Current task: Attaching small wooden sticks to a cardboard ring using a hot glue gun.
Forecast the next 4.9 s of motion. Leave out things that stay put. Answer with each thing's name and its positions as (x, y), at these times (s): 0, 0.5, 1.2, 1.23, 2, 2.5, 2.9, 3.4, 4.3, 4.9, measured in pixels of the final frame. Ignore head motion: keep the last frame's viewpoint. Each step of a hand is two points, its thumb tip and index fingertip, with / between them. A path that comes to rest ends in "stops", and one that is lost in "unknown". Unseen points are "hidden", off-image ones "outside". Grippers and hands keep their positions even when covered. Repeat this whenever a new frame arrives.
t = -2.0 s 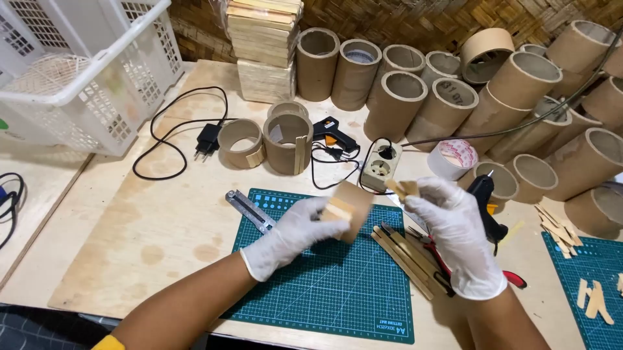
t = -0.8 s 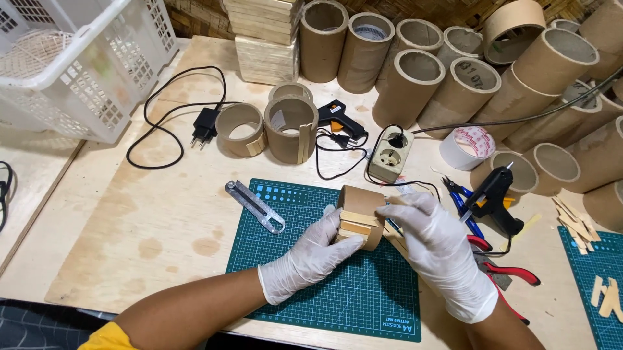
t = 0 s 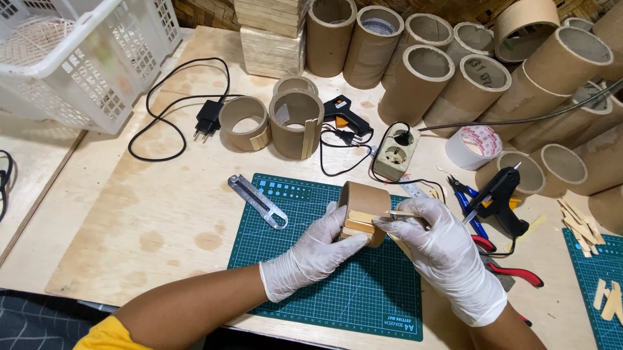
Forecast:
cardboard ring with glued sticks: (365, 214) (366, 213) (363, 208) (362, 208) (363, 208) (363, 206) (344, 184) (316, 162) (329, 182) (332, 184)
bunch of short wooden sticks: (393, 215) (403, 210) (400, 214) (400, 214) (393, 209) (394, 208) (409, 189) (439, 173) (428, 177) (427, 177)
left hand: (363, 237)/(370, 209) (365, 235)/(372, 209) (363, 232)/(366, 204) (363, 233)/(366, 204) (363, 234)/(364, 199) (362, 236)/(366, 203) (353, 210)/(353, 180) (325, 186)/(322, 158) (332, 194)/(337, 172) (339, 201)/(345, 181)
right hand: (395, 232)/(381, 215) (400, 222)/(397, 212) (386, 227)/(388, 209) (386, 227)/(388, 209) (388, 224)/(391, 209) (393, 217)/(397, 214) (411, 203)/(417, 195) (438, 183)/(446, 177) (427, 185)/(433, 176) (425, 186)/(432, 177)

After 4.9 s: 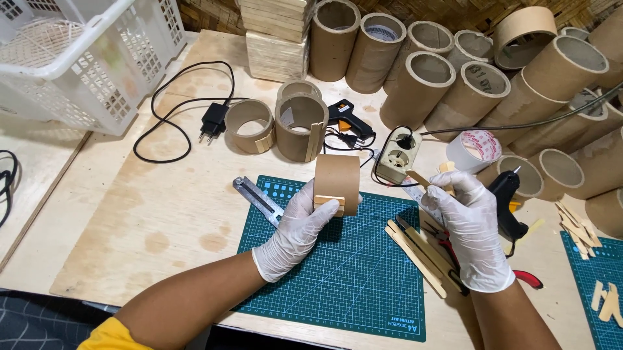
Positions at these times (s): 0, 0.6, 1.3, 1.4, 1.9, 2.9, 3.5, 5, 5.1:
cardboard ring with glued sticks: (337, 185) (338, 185) (342, 187) (343, 187) (332, 175) (330, 176) stops
bunch of short wooden sticks: (428, 178) (429, 178) (431, 177) (429, 178) (367, 228) (358, 240) (358, 244) (395, 193) (395, 193)
left hand: (343, 200)/(349, 182) (345, 203)/(349, 183) (347, 213)/(350, 185) (349, 216)/(350, 187) (339, 207)/(338, 172) (338, 203)/(339, 173) (336, 202)/(335, 171) (327, 208)/(319, 155) (330, 210)/(321, 156)
right hand: (427, 187)/(433, 178) (428, 187)/(435, 179) (431, 187)/(438, 179) (429, 187)/(435, 180) (381, 236)/(368, 228) (370, 233)/(357, 225) (362, 248)/(361, 243) (399, 201)/(399, 187) (399, 200)/(403, 186)

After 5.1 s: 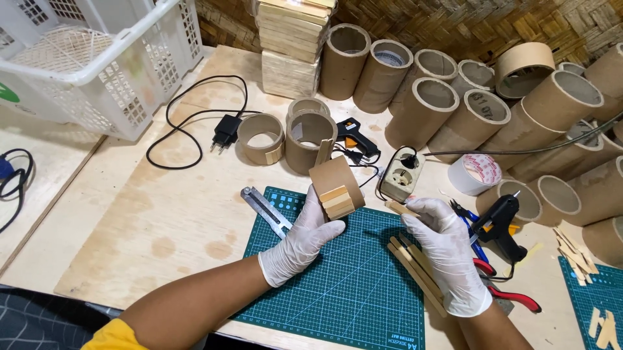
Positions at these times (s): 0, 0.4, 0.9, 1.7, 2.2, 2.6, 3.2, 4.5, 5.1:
cardboard ring with glued sticks: (337, 187) (338, 189) (339, 190) (345, 193) (362, 216) outside outside (353, 346) (359, 326)
bunch of short wooden sticks: (401, 209) (402, 207) (395, 211) (476, 182) (428, 199) (357, 245) (349, 239) (359, 241) (423, 233)
left hand: (340, 222)/(331, 170) (342, 223)/(334, 169) (352, 228)/(330, 169) (357, 225)/(337, 170) (361, 243)/(365, 198) outside outside (315, 342)/outside (319, 320)/(365, 331)
right hand: (405, 216)/(408, 204) (408, 214)/(408, 199) (403, 218)/(406, 204) (471, 187)/(479, 179) (430, 204)/(432, 184) (368, 247)/(358, 235) (212, 244)/(219, 235) (365, 249)/(363, 242) (422, 241)/(414, 231)

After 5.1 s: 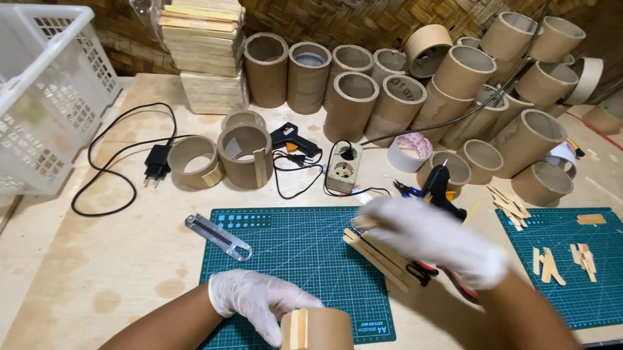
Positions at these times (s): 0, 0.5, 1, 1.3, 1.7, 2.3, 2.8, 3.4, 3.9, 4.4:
cardboard ring with glued sticks: (317, 331) (328, 288) (326, 274) (325, 273) (325, 272) (330, 265) (310, 232) (312, 232) (312, 232) (310, 226)
bunch of short wooden sticks: (363, 223) (593, 215) (552, 215) (549, 217) (549, 219) (549, 219) (547, 215) (545, 219) stops
left hand: (273, 337)/(326, 333) (285, 271)/(333, 267) (287, 259)/(328, 258) (286, 256)/(329, 252) (284, 254)/(326, 252) (294, 247)/(335, 242) (275, 228)/(302, 209) stops
right hand: (365, 231)/(359, 222) (586, 223)/(586, 208) (552, 217)/(552, 209) (560, 215)/(551, 207) (591, 240)/(571, 217) (600, 232)/(591, 222) (571, 252)/(559, 217) (564, 245)/(559, 222) (582, 242)/(557, 225) (585, 265)/(569, 233)

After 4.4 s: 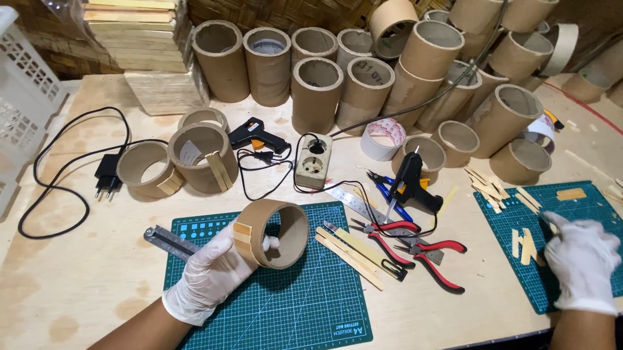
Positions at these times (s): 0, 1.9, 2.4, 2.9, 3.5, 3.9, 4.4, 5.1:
cardboard ring with glued sticks: (271, 234) (253, 234) (244, 238) (253, 223) (255, 227) (258, 224) stops
left hand: (231, 239)/(263, 212) (241, 268)/(261, 206) (230, 257)/(258, 210) (234, 237)/(258, 197) (240, 244)/(263, 206) (243, 241)/(265, 204) (244, 240)/(263, 203) (262, 252)/(257, 211)
right hand: (566, 242)/(550, 211) (491, 194)/(491, 189) (313, 247)/(292, 252) (427, 219)/(394, 178) (440, 195)/(432, 177) (397, 190)/(388, 171) (449, 195)/(439, 151) (429, 202)/(440, 177)

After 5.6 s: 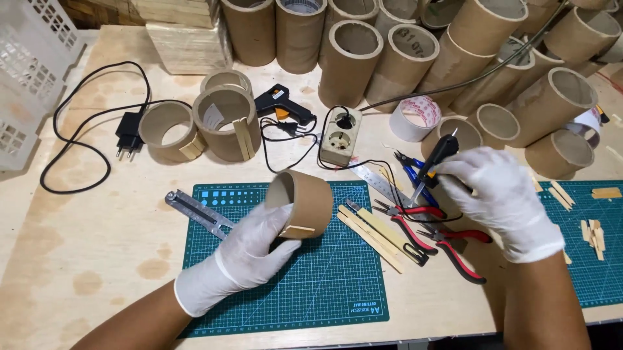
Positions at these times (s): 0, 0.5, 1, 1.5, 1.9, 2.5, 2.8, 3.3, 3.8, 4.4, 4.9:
cardboard ring with glued sticks: (299, 204) (295, 202) (294, 199) (293, 199) (294, 200) (293, 198) (293, 198) (293, 198) (293, 199) (292, 198) (288, 196)
left hand: (297, 242)/(306, 205) (300, 238)/(300, 193) (296, 235)/(298, 195) (292, 232)/(297, 191) (292, 230)/(298, 192) (294, 233)/(296, 193) (296, 233)/(297, 192) (294, 234)/(295, 191) (297, 232)/(299, 193) (292, 228)/(296, 191) (288, 227)/(295, 190)
right hand: (441, 178)/(436, 171) (412, 168)/(410, 165) (397, 168)/(382, 165) (396, 187)/(396, 181) (414, 197)/(411, 189) (399, 172)/(394, 164) (397, 180)/(401, 170) (395, 168)/(392, 166) (396, 171)/(396, 166) (415, 174)/(409, 172) (451, 220)/(452, 214)

